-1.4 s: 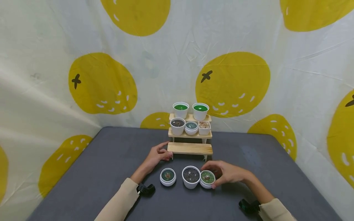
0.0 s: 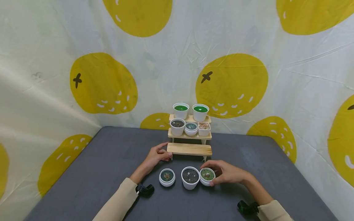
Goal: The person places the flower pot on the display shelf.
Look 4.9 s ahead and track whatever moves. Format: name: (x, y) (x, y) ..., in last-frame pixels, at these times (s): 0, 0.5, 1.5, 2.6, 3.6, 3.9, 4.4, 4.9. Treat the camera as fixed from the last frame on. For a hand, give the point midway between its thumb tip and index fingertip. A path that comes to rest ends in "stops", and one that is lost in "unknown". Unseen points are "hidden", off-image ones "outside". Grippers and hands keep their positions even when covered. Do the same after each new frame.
small white pot with light green filling: (207, 176) (209, 173) (205, 163) (192, 148) (178, 146) (177, 145) stops
right hand: (208, 177) (210, 174) (206, 164) (193, 148) (180, 146) stops

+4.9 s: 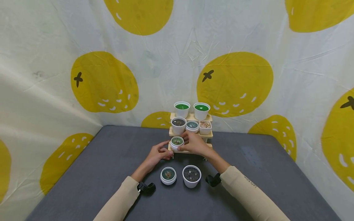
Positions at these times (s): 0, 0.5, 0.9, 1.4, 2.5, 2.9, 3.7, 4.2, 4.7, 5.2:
right hand: (182, 144) (182, 143) (182, 143) (188, 145) (195, 169) (194, 175) (194, 177) (194, 178) (193, 177) (193, 174)

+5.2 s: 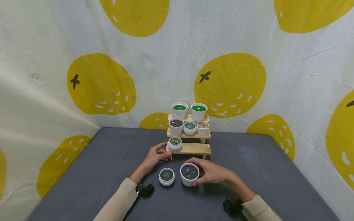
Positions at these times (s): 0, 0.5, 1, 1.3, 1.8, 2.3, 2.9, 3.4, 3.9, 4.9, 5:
tall white pot with dark soil: (189, 174) (190, 170) (190, 161) (190, 155) (190, 145) stops
right hand: (191, 175) (191, 171) (191, 161) (192, 155) (193, 146) (194, 142) (193, 144) (194, 144) stops

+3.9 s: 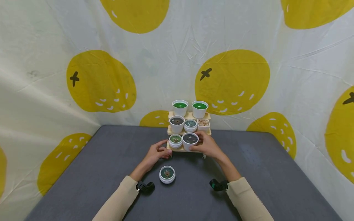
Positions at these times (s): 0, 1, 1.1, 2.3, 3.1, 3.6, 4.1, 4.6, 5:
right hand: (195, 142) (196, 143) (197, 143) (197, 144) (197, 161) (177, 172) (170, 173) stops

